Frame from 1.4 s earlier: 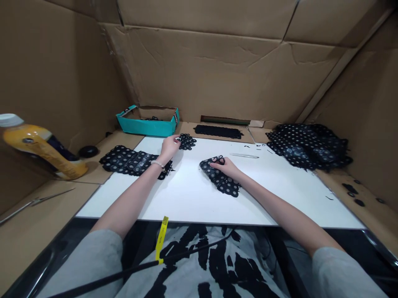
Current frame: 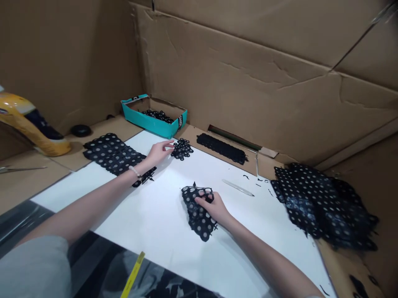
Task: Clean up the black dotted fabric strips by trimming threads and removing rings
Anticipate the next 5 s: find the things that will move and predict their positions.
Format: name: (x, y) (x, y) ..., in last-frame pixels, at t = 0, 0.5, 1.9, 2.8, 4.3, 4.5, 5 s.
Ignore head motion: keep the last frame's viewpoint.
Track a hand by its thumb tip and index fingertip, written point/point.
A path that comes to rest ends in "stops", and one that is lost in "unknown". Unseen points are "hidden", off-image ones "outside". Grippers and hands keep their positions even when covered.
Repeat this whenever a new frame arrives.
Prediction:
black dotted fabric strip: (199, 212) (203, 208) (203, 206) (203, 209) (203, 208) (203, 208) (203, 203)
left hand: (174, 149)/(175, 142) (191, 182)/(195, 179) (193, 178)/(192, 179) (200, 194)/(204, 186) (180, 151)/(182, 149) (191, 178)/(195, 170) (191, 164)/(192, 164)
right hand: (195, 199)/(198, 201) (199, 193)/(199, 191) (199, 191)/(200, 191) (201, 195)/(198, 190) (198, 194)/(202, 193) stops

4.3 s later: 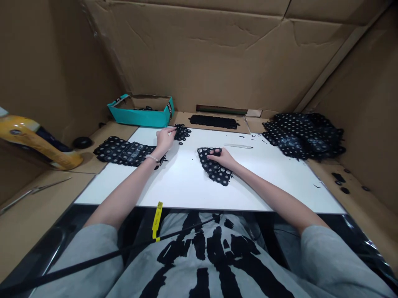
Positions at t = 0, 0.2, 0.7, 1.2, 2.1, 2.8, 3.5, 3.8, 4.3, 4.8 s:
left hand: (179, 131)/(179, 130) (197, 146)/(197, 140) (192, 137)/(193, 139) (180, 140)/(181, 137) (201, 153)/(202, 149) (175, 135)/(175, 127) (202, 154)/(202, 154) (200, 148)/(198, 155) (175, 132)/(172, 123) (203, 159)/(202, 153)

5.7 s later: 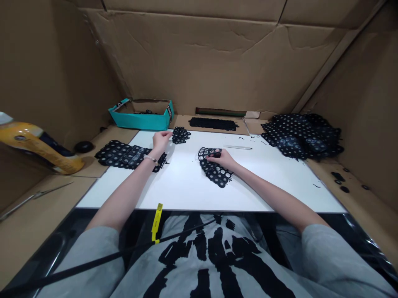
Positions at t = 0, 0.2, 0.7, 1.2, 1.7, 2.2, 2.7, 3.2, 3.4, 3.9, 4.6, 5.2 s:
left hand: (172, 133)/(172, 133) (174, 134)/(173, 128) (208, 161)/(208, 155) (205, 152)/(205, 148) (206, 153)/(206, 154) (175, 136)/(173, 132) (208, 158)/(207, 154) (189, 136)/(189, 139) (194, 142)/(194, 142) (205, 157)/(205, 156) (179, 137)/(179, 129) (184, 135)/(184, 142)
right hand: (206, 159)/(208, 159) (207, 160)/(208, 159) (209, 152)/(211, 154) (209, 156)/(209, 154) (207, 158)/(209, 157) (206, 159)/(210, 159) (207, 156)/(208, 158) (207, 160)/(209, 160) stops

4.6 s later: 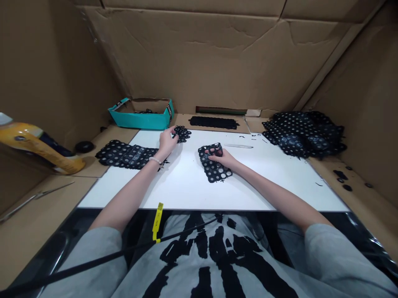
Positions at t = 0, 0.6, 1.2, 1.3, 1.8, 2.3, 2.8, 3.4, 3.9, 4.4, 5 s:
left hand: (179, 136)/(179, 128) (185, 134)/(185, 141) (203, 155)/(201, 153) (203, 155)/(201, 155) (206, 155)/(201, 161) (178, 135)/(179, 131) (209, 159)/(209, 153) (183, 135)/(183, 133) (204, 159)/(203, 153) (204, 157)/(203, 156) (177, 134)/(175, 131)
right hand: (208, 157)/(205, 152) (207, 158)/(211, 159) (208, 158)/(210, 158) (208, 158)/(210, 158) (208, 158)/(211, 159) (208, 158)/(213, 159) (210, 156)/(209, 156) (209, 157)/(208, 155) (209, 155)/(209, 154) (207, 159)/(208, 158) (207, 159)/(212, 159)

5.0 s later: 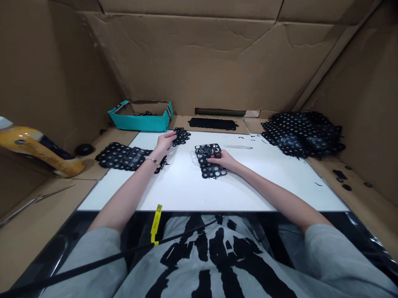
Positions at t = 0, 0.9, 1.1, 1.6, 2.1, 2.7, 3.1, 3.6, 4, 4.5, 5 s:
left hand: (177, 136)/(175, 133) (201, 152)/(200, 152) (182, 136)/(181, 138) (196, 146)/(196, 142) (206, 154)/(205, 157) (179, 137)/(179, 132) (207, 158)/(207, 155) (181, 136)/(182, 136) (187, 141)/(189, 137) (204, 157)/(203, 156) (201, 151)/(198, 155)

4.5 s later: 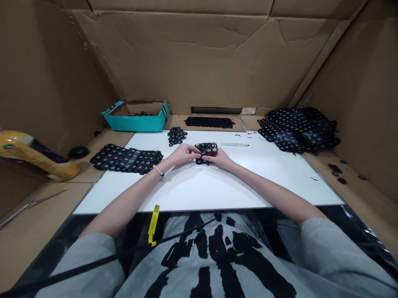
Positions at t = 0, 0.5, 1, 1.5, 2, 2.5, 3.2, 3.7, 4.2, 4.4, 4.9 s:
left hand: (200, 156)/(200, 155) (197, 150)/(195, 154) (172, 136)/(171, 133) (183, 139)/(185, 138) (167, 146)/(166, 144) (168, 141)/(169, 137) (205, 155)/(204, 153) (180, 136)/(181, 138) (173, 139)/(173, 138) (191, 147)/(190, 145) (199, 152)/(199, 154)

